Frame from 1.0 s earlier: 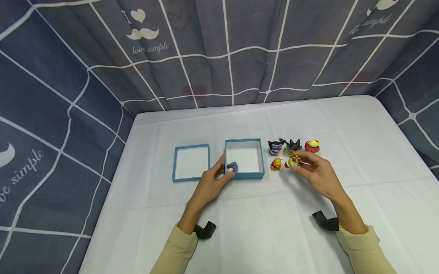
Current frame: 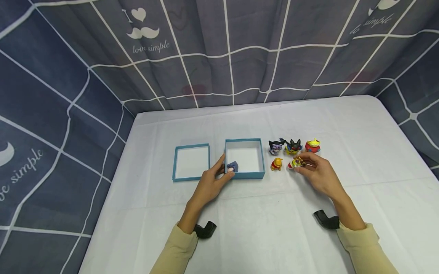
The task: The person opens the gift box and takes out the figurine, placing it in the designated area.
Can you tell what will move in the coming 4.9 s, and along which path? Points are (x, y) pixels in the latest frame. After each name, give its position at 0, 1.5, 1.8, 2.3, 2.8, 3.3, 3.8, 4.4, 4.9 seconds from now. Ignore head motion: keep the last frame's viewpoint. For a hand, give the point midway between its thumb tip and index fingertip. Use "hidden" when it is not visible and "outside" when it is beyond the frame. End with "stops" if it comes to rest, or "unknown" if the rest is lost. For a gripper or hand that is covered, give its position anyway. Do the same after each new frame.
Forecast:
right hand: (295, 164) (293, 165) (291, 165) (291, 161) (274, 163) (256, 166) (243, 161) (233, 161) (230, 161)

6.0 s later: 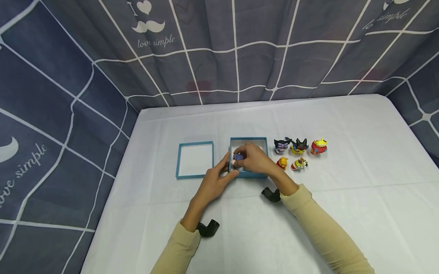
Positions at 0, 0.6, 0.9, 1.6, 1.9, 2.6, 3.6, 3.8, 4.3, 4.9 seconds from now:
blue-gray donkey figurine: (238, 158) (238, 160) (239, 157) (241, 152) (241, 152) (241, 151) (241, 148) (242, 148) (245, 149) (258, 154)
right hand: (232, 161) (234, 163) (231, 157) (233, 154) (235, 154) (232, 150) (236, 148) (237, 148) (241, 149) (253, 154)

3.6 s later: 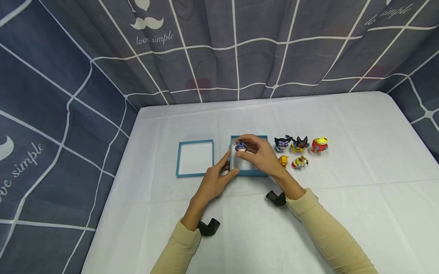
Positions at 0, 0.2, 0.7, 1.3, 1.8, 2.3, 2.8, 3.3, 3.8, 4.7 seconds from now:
blue-gray donkey figurine: (241, 147) (242, 147) (245, 148) (258, 152) (273, 155) (293, 158) (312, 158) (319, 158) (316, 161) (316, 163)
right hand: (236, 146) (237, 146) (241, 147) (253, 152) (268, 155) (289, 159) (310, 160) (317, 158) (314, 160) (315, 164)

